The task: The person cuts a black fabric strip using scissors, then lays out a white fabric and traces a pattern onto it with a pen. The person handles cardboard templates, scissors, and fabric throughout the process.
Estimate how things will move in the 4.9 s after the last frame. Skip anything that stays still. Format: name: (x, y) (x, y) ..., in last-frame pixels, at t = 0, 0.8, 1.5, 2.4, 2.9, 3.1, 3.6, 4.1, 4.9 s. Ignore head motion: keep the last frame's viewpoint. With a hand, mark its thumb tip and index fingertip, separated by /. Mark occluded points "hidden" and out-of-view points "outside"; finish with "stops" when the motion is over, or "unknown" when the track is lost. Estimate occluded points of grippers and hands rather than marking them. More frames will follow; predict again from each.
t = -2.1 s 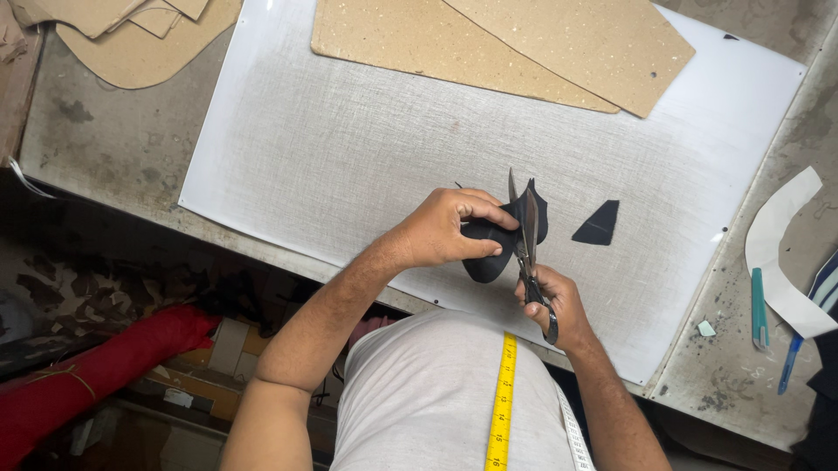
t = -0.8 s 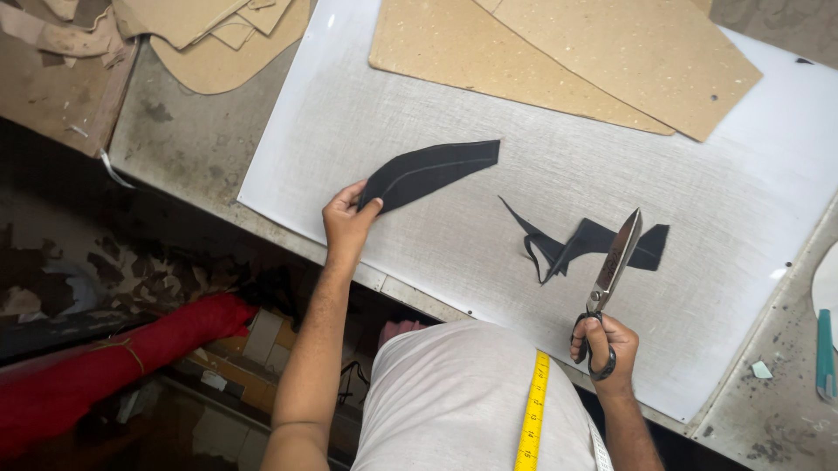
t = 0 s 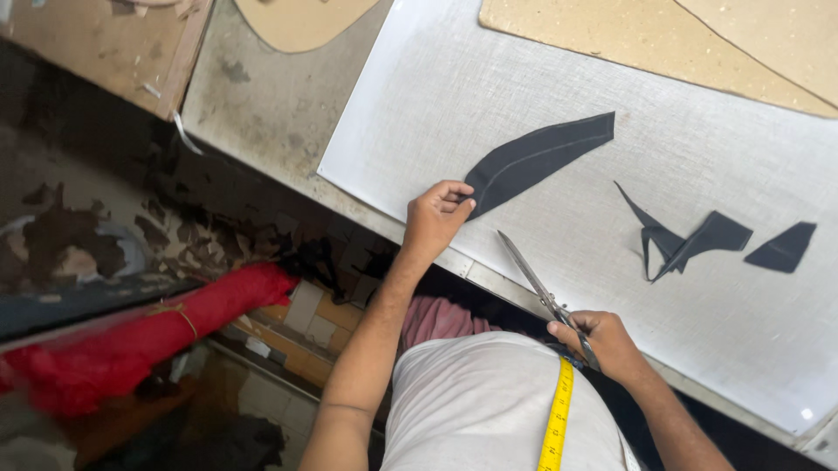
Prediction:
large tailor's scissors: (553, 306) (462, 271) (456, 270) (445, 264) (445, 264) (444, 266) (444, 267) (446, 271) (448, 276)
curved black fabric strip: (534, 156) (512, 168) (513, 166) (517, 159) (505, 175) (503, 178) (506, 177) (506, 185) (493, 190)
left hand: (473, 200)/(469, 188) (454, 217)/(461, 204) (452, 219)/(458, 203) (455, 206)/(460, 193) (460, 210)/(465, 200) (458, 215)/(464, 204) (462, 221)/(467, 208) (479, 204)/(488, 194) (478, 221)/(484, 205)
right hand: (552, 325)/(570, 348) (453, 288)/(446, 305) (446, 287)/(438, 307) (433, 278)/(418, 299) stops

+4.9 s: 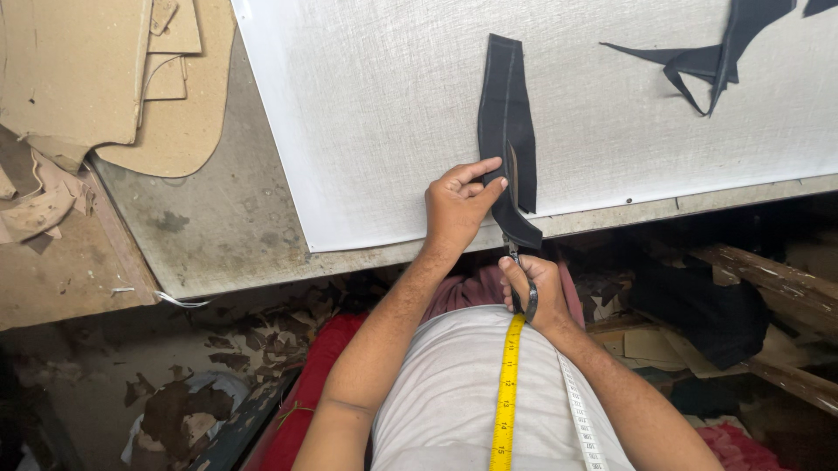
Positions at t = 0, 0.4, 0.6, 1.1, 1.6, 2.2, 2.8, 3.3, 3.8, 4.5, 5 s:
large tailor's scissors: (513, 246) (511, 243) (511, 221) (510, 216) (513, 216) (509, 222) (516, 200) (535, 195) (545, 193) (718, 89) outside
curved black fabric strip: (495, 144) (493, 156) (490, 171) (487, 169) (491, 173) (485, 183) (484, 187) (516, 186) (540, 183) (659, 70) hidden
left hand: (504, 182)/(497, 163) (496, 148)/(498, 133) (495, 164)/(493, 146) (492, 166)/(487, 147) (495, 178)/(490, 156) (495, 186)/(492, 167) (496, 150)/(492, 116) (526, 154)/(523, 115) (539, 149)/(542, 109) outside outside
right hand: (502, 260)/(505, 286) (506, 262)/(505, 285) (505, 254)/(502, 277) (501, 253)/(501, 279) (504, 245)/(502, 268) (496, 249)/(503, 275) (505, 239)/(508, 251) (519, 230)/(515, 244) (521, 218)/(521, 242) (706, 131)/(667, 144) outside

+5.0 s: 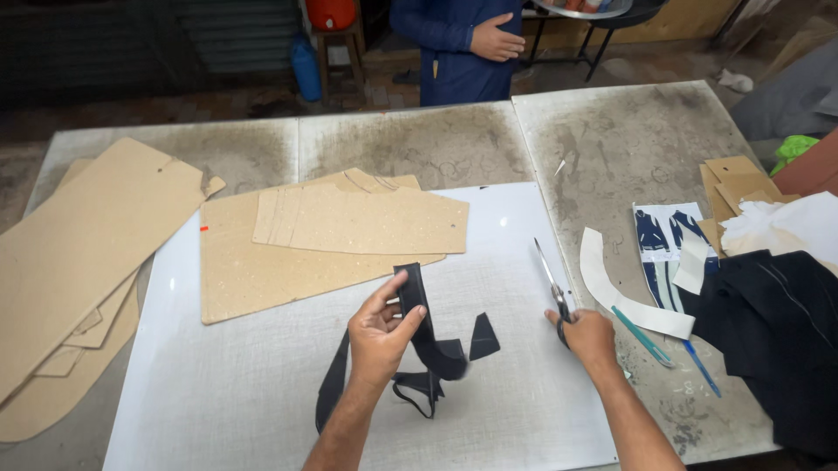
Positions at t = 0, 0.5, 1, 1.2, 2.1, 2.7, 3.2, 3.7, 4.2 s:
large tailor's scissors: (559, 296) (550, 255) stops
curved black fabric strip: (424, 334) (486, 309) (477, 275) (480, 268) stops
jagged black fabric scrap: (422, 386) (422, 386) (422, 386) (422, 386) (422, 386) (407, 395) hidden hidden hidden
small black trapezoid fabric scrap: (483, 338) (483, 338) (483, 338) (483, 338) (470, 344) (409, 410) hidden hidden hidden
long tapered black fabric scrap: (333, 383) (333, 383) (333, 383) (333, 383) (365, 368) (349, 395) hidden hidden hidden
left hand: (421, 311)/(404, 276) (488, 321)/(475, 273) (450, 264)/(417, 232) (408, 297)/(382, 269) (406, 372)/(361, 347) (412, 412)/(415, 396) unknown
right hand: (545, 315)/(569, 338) (508, 319)/(488, 303) (515, 297)/(513, 279) (527, 303)/(528, 288) (491, 356)/(497, 325) (525, 345)/(520, 336) (538, 360)/(536, 352) (550, 359)/(544, 347) (544, 412)/(543, 397)

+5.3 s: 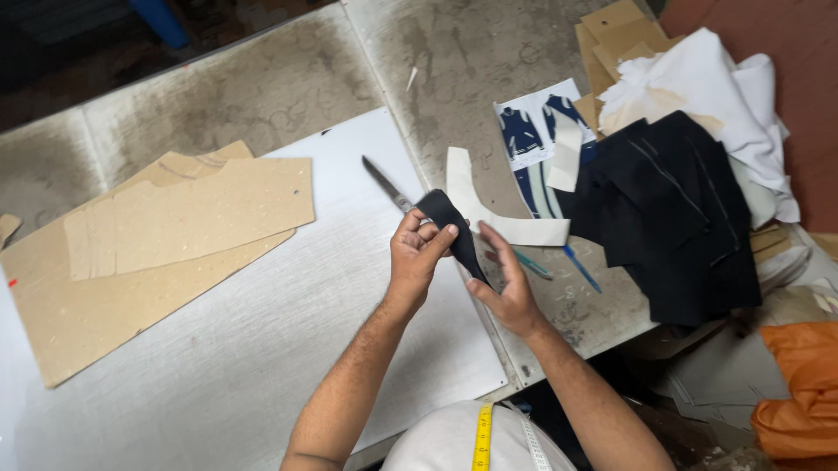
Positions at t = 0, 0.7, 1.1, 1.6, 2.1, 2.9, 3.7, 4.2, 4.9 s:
curved black fabric strip: (454, 233) (473, 132) (472, 149) stops
large white fabric piece: (700, 98) (700, 98) (700, 78) (797, 35) (579, 48) (238, 323) (133, 383) outside (236, 333)
left hand: (448, 227)/(442, 212) (436, 107)/(408, 79) (508, 182)/(516, 159) (449, 231)/(460, 218) (413, 235)/(410, 200) (101, 407)/(77, 405) outside outside (85, 457)/(70, 454)
right hand: (468, 274)/(479, 243) (610, 142)/(626, 113) (730, 121)/(778, 102) outside (562, 131)/(589, 91) (323, 267)/(330, 246) (290, 349)/(288, 341) (116, 115)/(114, 121) (395, 336)/(400, 315)

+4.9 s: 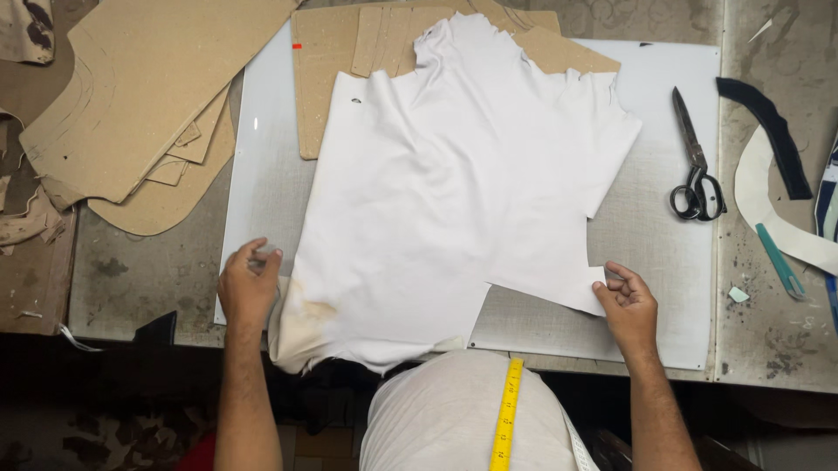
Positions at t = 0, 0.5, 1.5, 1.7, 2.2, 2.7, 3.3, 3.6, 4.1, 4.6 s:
large white fabric piece: (439, 203) (452, 202) (421, 226) (411, 245) (413, 252) (444, 262) (436, 268) (446, 246) (443, 219) (441, 220)
large wide cardboard template: (321, 65) (321, 65) (321, 65) (321, 65) (321, 65) (391, 91) (358, 93) stops
smaller cardboard sleeve template: (399, 37) (399, 37) (399, 37) (399, 37) (399, 37) (502, 52) (578, 114) stops
left hand: (289, 254)/(271, 243) (316, 222)/(324, 224) (286, 235)/(259, 239) (281, 280)/(253, 278) (327, 152)/(296, 131) (319, 88)/(315, 75) (352, 189)/(339, 183) (365, 126)/(354, 121) (337, 232)/(304, 199) (280, 264)/(288, 270)
right hand: (597, 284)/(608, 265) (585, 287)/(606, 268) (541, 228)/(547, 230) (538, 255)/(543, 247) (543, 265)/(551, 233) (613, 284)/(658, 259) (557, 258)/(572, 240) (617, 189)/(623, 173) (619, 278)/(626, 264) (578, 303)/(591, 294)

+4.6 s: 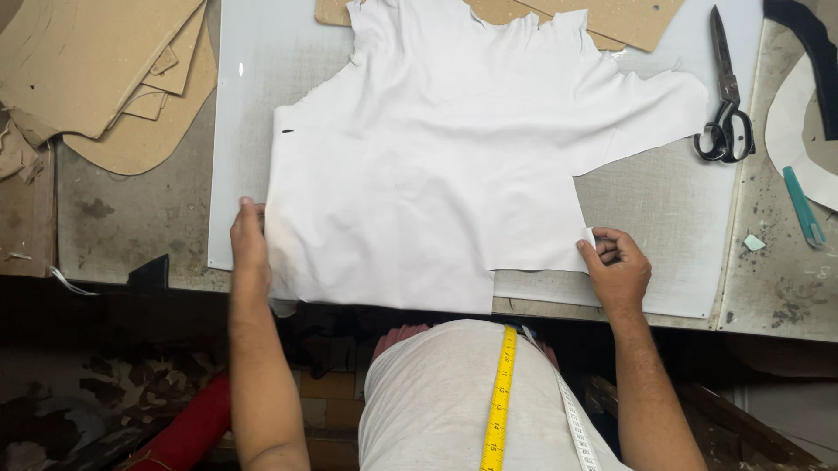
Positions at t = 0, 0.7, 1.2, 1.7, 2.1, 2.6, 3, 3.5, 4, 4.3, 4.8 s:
large white fabric piece: (439, 157) (433, 166) (433, 166) (433, 161) (428, 164) (425, 147) (429, 167) (454, 177) stops
curved white paper template: (787, 141) (787, 141) (787, 141) (787, 141) (787, 141) (787, 141) (787, 141) (787, 141) (814, 140) outside (565, 199)
left hand: (263, 204)/(272, 212) (270, 182)/(268, 189) (243, 175)/(226, 180) (383, 77)/(363, 61) (374, 107)/(363, 70) (259, 190)/(247, 186) (355, 191)/(315, 158) (612, 331)/(630, 264) (628, 296)/(639, 265) (639, 263)/(654, 246) (564, 247)/(558, 231)
right hand: (581, 244)/(594, 235) (509, 202)/(564, 155) (579, 158)/(626, 128) (645, 115)/(656, 98) (648, 149)/(661, 130) (598, 240)/(611, 237) (585, 255)/(594, 249) (758, 229)/(770, 214) (780, 150)/(818, 131) (811, 126)/(823, 118) (566, 260)/(576, 203)

